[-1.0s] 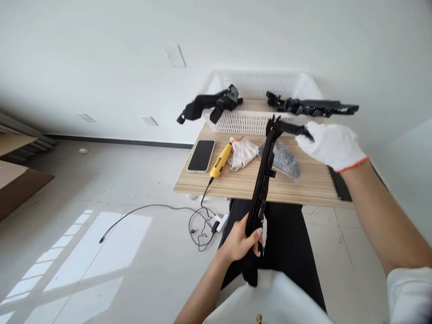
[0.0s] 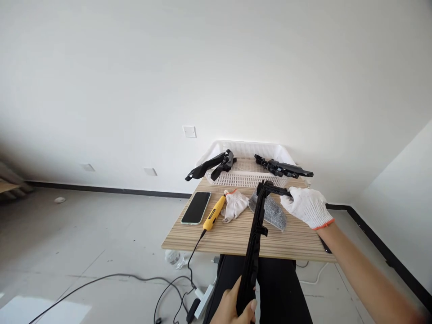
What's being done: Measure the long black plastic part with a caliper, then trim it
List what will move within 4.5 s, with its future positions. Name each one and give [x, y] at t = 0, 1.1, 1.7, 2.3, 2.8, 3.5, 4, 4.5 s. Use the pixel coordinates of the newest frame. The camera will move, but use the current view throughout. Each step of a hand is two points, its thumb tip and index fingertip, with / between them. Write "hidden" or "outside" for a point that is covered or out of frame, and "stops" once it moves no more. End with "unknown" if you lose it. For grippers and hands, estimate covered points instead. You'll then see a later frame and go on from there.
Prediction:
long black plastic part: [253, 248] [243, 241] [243, 244] [243, 247] [246, 246] [246, 245] [247, 243] [246, 241]
black caliper: [277, 191] [263, 178] [258, 181] [257, 181] [262, 195] [256, 196] [260, 196] [260, 194]
left hand: [258, 301]/[256, 290] [253, 274]/[248, 284] [253, 272]/[247, 283] [253, 273]/[248, 285] [254, 273]/[249, 286] stops
right hand: [285, 193]/[291, 198] [266, 185]/[278, 184] [267, 186]/[276, 184] [260, 187]/[275, 184] [267, 199]/[279, 197] [269, 197]/[274, 192] [273, 199]/[282, 198] [265, 200]/[280, 195]

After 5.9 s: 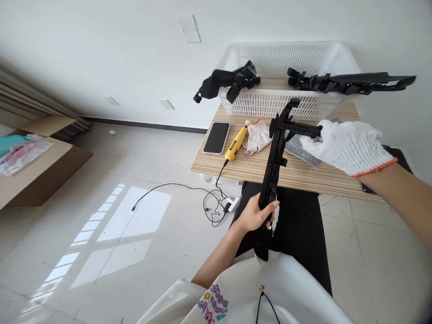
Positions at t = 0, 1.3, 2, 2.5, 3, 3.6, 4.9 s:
black caliper: [297, 129] [294, 140] [294, 143] [294, 145] [295, 147] [294, 141] [292, 159]
left hand: [279, 201]/[271, 207] [280, 200]/[272, 206] [279, 200]/[272, 209] [281, 197]/[271, 207] [284, 200]/[276, 205] [278, 197]/[273, 197] [272, 198]/[277, 189]
right hand: [308, 134]/[326, 132] [310, 146]/[312, 133] [303, 154]/[306, 145] unknown

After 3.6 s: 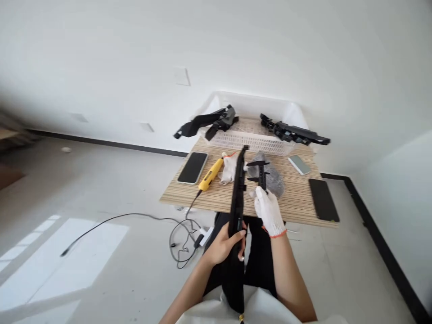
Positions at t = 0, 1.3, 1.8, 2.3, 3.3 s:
long black plastic part: [237, 212] [244, 203] [247, 207] [246, 207] [242, 203]
black caliper: [262, 176] [261, 190] [265, 192] [285, 190] [323, 186]
left hand: [249, 229]/[245, 228] [242, 230]/[249, 219] [242, 231]/[247, 216] [241, 231]/[246, 213] [238, 228]/[241, 215]
right hand: [258, 187]/[255, 200] [273, 198]/[272, 196] [274, 198]/[279, 194] unknown

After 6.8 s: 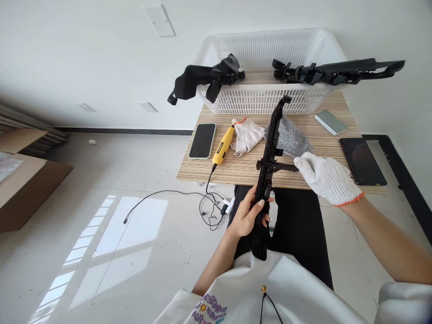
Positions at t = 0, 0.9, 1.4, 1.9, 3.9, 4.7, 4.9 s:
long black plastic part: [266, 174] [259, 180] [266, 171] [264, 169] [267, 159] [266, 141] [266, 140]
black caliper: [281, 167] [287, 163] [279, 177] [278, 175] hidden [285, 163] [279, 165]
left hand: [264, 199]/[263, 183] [257, 196]/[260, 182] [261, 201]/[267, 189] [261, 197]/[262, 179] [268, 230]/[268, 227] [267, 189]/[267, 194] [269, 189]/[267, 195]
right hand: [295, 161]/[299, 168] [304, 158]/[301, 164] [298, 177]/[293, 177] [303, 176]/[293, 174] unknown

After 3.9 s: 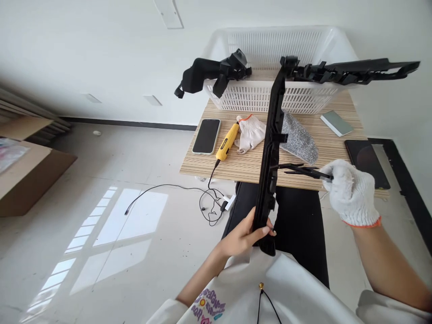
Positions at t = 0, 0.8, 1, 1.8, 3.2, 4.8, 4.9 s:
long black plastic part: [271, 157] [271, 139] [271, 138] [271, 138] [277, 130] stops
black caliper: hidden [288, 162] [283, 164] [283, 165] [285, 168] [284, 173] [284, 173]
left hand: [269, 228]/[269, 225] [270, 187]/[269, 193] [271, 187]/[269, 193] [271, 187]/[270, 198] [278, 219]/[273, 190] [277, 214]/[271, 187] [278, 214]/[272, 187]

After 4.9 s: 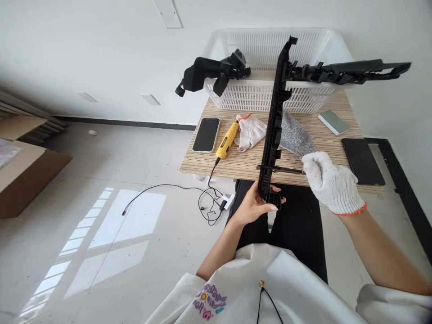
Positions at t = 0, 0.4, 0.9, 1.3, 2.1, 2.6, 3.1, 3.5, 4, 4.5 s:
long black plastic part: [274, 126] [273, 123] [285, 123] [276, 120] [273, 120] [272, 120] [272, 121] [273, 128] [272, 121] [274, 121]
black caliper: [283, 170] [280, 171] [281, 179] [280, 179] [279, 178] [279, 178] [279, 176] [283, 161] stops

